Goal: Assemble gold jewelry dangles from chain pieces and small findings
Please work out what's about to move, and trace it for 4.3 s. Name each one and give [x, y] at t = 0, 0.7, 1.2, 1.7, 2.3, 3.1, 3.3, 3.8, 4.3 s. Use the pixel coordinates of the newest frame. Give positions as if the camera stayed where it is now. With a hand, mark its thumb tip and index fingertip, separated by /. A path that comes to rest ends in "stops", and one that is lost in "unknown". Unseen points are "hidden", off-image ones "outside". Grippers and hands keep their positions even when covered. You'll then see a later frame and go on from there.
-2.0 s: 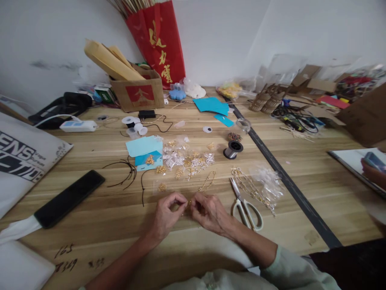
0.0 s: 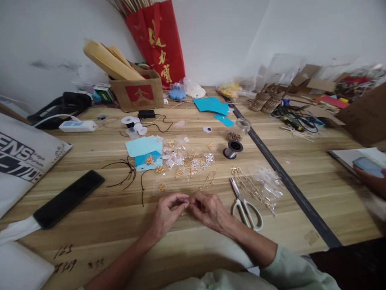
left hand: [187, 204]/[189, 201] [187, 203]/[188, 205] [187, 203]/[189, 203] [188, 204]/[189, 202] [188, 205]/[187, 205] [189, 205]/[189, 209] stops
right hand: [193, 206]/[192, 208] [193, 206]/[192, 208] [193, 206]/[192, 208] [193, 205]/[192, 207] [192, 206]/[192, 208] [192, 210]/[191, 209] [191, 214]/[192, 210] [191, 214]/[193, 212] [192, 210]/[192, 213]

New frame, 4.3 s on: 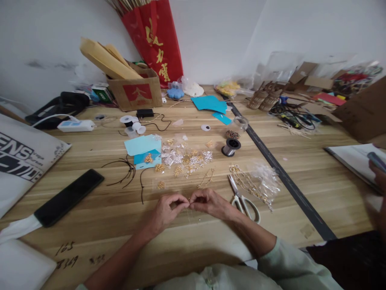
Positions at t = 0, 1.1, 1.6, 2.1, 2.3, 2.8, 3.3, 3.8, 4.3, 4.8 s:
left hand: [188, 204]/[189, 208] [180, 212]/[183, 218] [183, 210]/[182, 215] [181, 208]/[183, 210] [183, 207]/[185, 209] [185, 204]/[185, 205] [185, 203]/[185, 205] [184, 203]/[184, 206] [187, 203]/[187, 205] [189, 206]/[188, 203]

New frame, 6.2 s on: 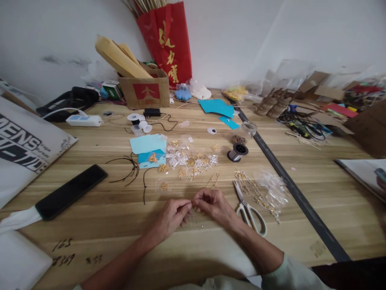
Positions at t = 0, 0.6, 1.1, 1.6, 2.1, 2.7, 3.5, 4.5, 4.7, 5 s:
left hand: [192, 205]/[193, 216] [190, 203]/[192, 207] [190, 202]/[190, 207] [190, 200]/[188, 203] [192, 199]/[190, 201] [195, 201]/[195, 203] stops

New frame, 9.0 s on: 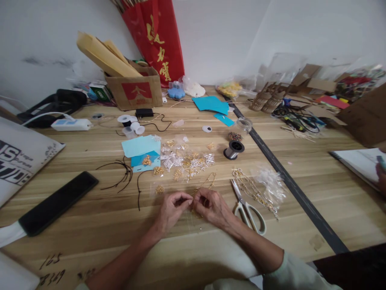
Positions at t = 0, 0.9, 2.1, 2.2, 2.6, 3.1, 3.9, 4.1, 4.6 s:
left hand: [193, 201]/[193, 203] [192, 201]/[192, 201] [192, 201]/[193, 201] [192, 200]/[193, 201] [192, 201]/[193, 200] [192, 199]/[191, 203] [192, 202]/[189, 207] [192, 201]/[190, 204] [198, 207]/[194, 210]

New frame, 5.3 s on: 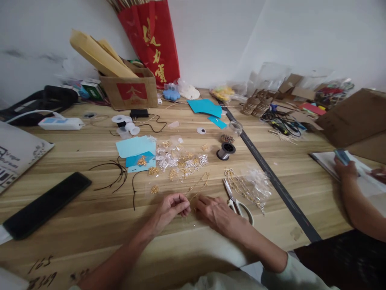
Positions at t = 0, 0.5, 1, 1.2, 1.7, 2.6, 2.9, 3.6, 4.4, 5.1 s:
left hand: [192, 203]/[189, 209] [190, 202]/[187, 205] [190, 203]/[187, 206] [191, 202]/[187, 205] [193, 202]/[189, 205] [193, 203]/[187, 205] [191, 201]/[186, 203] [191, 201]/[187, 204] [190, 199]/[185, 202] [191, 201]/[187, 206]
right hand: [202, 209]/[198, 212] [201, 209]/[200, 212] [201, 209]/[200, 213] [199, 209]/[196, 213] [196, 199]/[196, 202] [196, 202]/[191, 198] [191, 205]/[185, 204] [195, 200]/[192, 204] [194, 206]/[182, 201] [193, 199]/[188, 198]

